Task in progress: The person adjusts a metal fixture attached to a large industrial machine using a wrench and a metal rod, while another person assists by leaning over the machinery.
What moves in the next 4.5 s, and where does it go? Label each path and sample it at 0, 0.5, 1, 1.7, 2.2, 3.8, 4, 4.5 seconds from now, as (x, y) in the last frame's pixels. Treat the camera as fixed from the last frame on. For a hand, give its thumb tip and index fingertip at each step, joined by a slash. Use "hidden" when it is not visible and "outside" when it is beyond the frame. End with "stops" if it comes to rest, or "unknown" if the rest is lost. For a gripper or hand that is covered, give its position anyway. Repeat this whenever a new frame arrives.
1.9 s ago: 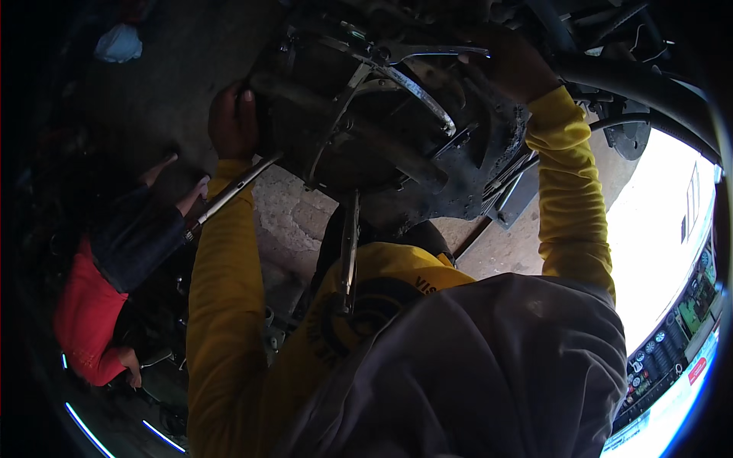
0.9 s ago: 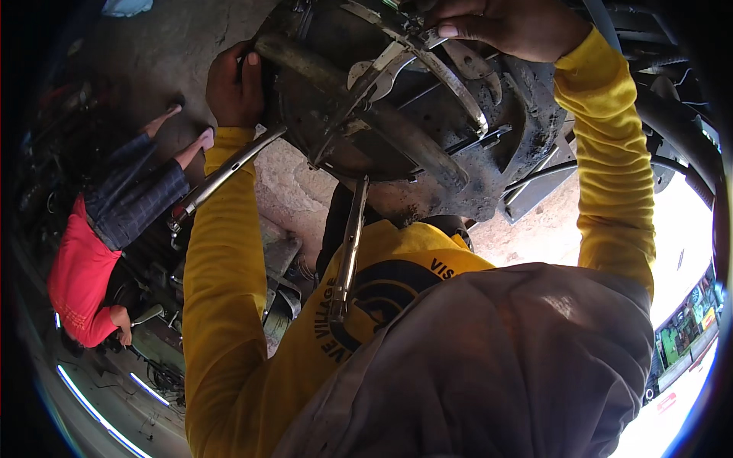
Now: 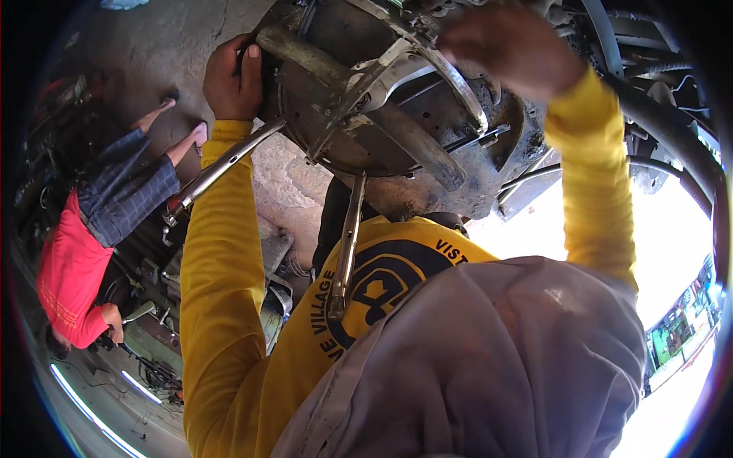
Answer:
silver open-end wrench: (433, 60) (456, 58) (389, 35) (466, 59) (441, 19) (464, 11) stops
right hand: (451, 54)/(440, 46) (477, 49)/(468, 40) outside/(386, 1) (506, 60)/(495, 41) (449, 22)/(433, 5) (362, 120)/(341, 99) (360, 120)/(343, 92) (361, 114)/(342, 106)

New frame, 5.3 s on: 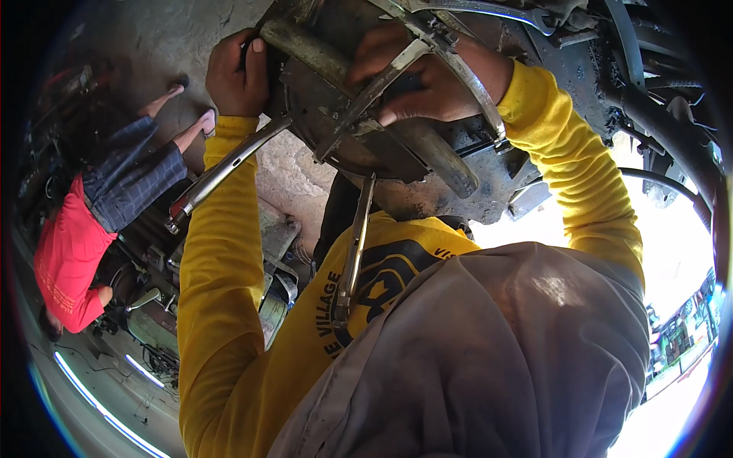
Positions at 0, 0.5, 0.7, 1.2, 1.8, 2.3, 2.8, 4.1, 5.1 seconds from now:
silver metal washer: hidden hidden hidden hidden hidden hidden hidden (494, 33) (512, 37)
dark metal nut: hidden hidden hidden hidden hidden hidden hidden (512, 39) (532, 55)
left hand: (259, 39)/(259, 30) (258, 40)/(257, 30) (259, 40)/(256, 32) (261, 39)/(257, 30) (331, 243)/(345, 206) (384, 182)/(387, 133) (386, 188)/(389, 128) (329, 196)/(338, 152) (325, 189)/(331, 155)
right hand: (380, 108)/(363, 83) (377, 87)/(350, 68) (385, 78)/(362, 71) (376, 119)/(350, 88) (380, 96)/(365, 80) (383, 93)/(371, 80) (379, 99)/(365, 82) (529, 33)/(501, 8) (555, 67)/(522, 20)

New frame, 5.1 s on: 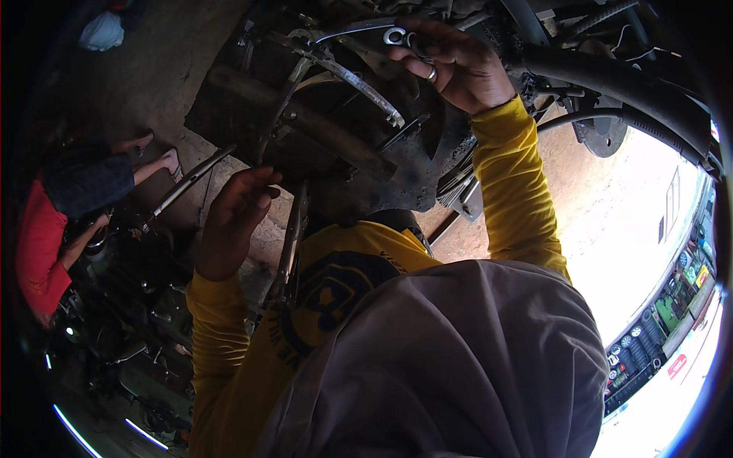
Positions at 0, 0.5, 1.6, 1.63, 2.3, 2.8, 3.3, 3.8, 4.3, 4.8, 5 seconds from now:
silver metal washer: (395, 37) (426, 43) (389, 56) (392, 55) (401, 48) (409, 51) (408, 49) (386, 43) (365, 57) hidden hidden
dark metal nut: (416, 46) hidden (396, 56) (399, 55) (404, 52) (414, 58) (415, 59) (415, 67) hidden hidden hidden
left hand: (266, 198)/(270, 171) (265, 196)/(270, 171) (260, 194)/(269, 183) stops
right hand: (435, 47)/(403, 21) (443, 49)/(421, 25) (410, 53)/(388, 38) (411, 52)/(391, 37) (427, 46)/(389, 32) (433, 50)/(382, 37) (426, 44)/(393, 39) (408, 43)/(384, 42) (385, 50)/(364, 51) (315, 91)/(308, 85) (304, 105)/(291, 97)

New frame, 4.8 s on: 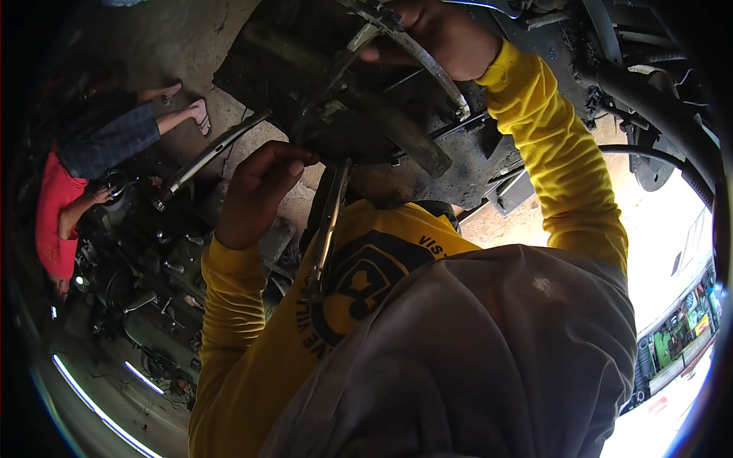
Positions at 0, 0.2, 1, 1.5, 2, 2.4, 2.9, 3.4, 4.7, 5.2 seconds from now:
left hand: (297, 166)/(308, 157) (296, 165)/(307, 157) (296, 165)/(307, 159) (297, 165)/(306, 158) (299, 167)/(306, 158) (299, 165)/(307, 158) (298, 164)/(307, 157) (298, 164)/(307, 157) (299, 165)/(307, 156) (283, 167)/(292, 155)
right hand: (370, 62)/(362, 54) (354, 76)/(340, 64) (345, 96)/(327, 80) (335, 76)/(318, 69) (364, 63)/(337, 32) (355, 76)/(320, 59) (345, 77)/(315, 65) (351, 81)/(321, 70) (334, 74)/(297, 36) (374, 34)/(344, 5)

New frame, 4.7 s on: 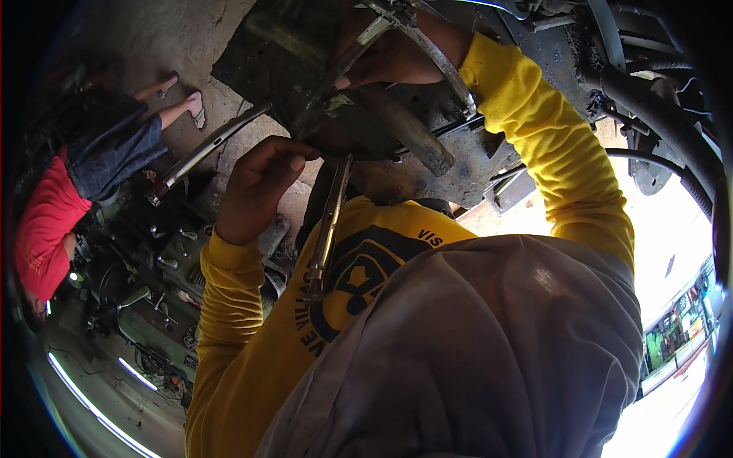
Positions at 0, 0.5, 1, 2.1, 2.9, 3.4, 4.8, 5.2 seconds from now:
silver open-end wrench: hidden hidden hidden hidden hidden hidden outside (452, 25)
left hand: (298, 160)/(307, 151) (282, 161)/(291, 149) (265, 158)/(272, 147) (289, 184)/(287, 174) (297, 194)/(295, 186) (296, 193)/(295, 186) (296, 195)/(295, 189) (291, 195)/(289, 189)
right hand: (338, 67)/(301, 28) (380, 28)/outside (367, 53)/(335, 26) (349, 84)/(327, 54) (347, 78)/(326, 52) (352, 71)/(331, 47) outside (498, 20)/(488, 8)

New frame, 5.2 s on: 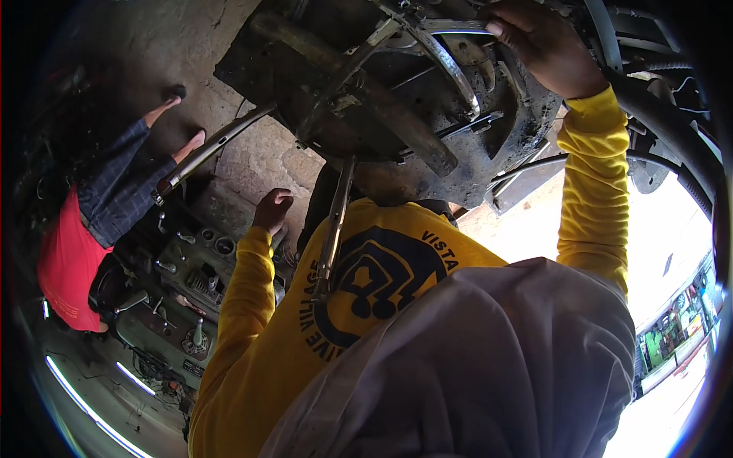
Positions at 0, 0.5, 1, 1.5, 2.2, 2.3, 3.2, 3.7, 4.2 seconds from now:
silver open-end wrench: (455, 27) (403, 31) (369, 27) (382, 32) (387, 20) (385, 19) (368, 15) (344, 18) (372, 16)
left hand: (292, 198)/(289, 192) (283, 191)/(284, 182) (338, 200)/(330, 122) (337, 169)/(346, 97) (356, 141)/(342, 109) (360, 143)/(346, 101) (362, 150)/(351, 92) (360, 150)/(352, 90) (363, 150)/(356, 88)
right hand: (499, 22)/(490, 11) (433, 14)/(437, 10) outside (408, 7)/outside (405, 2)/outside outside outside outside outside

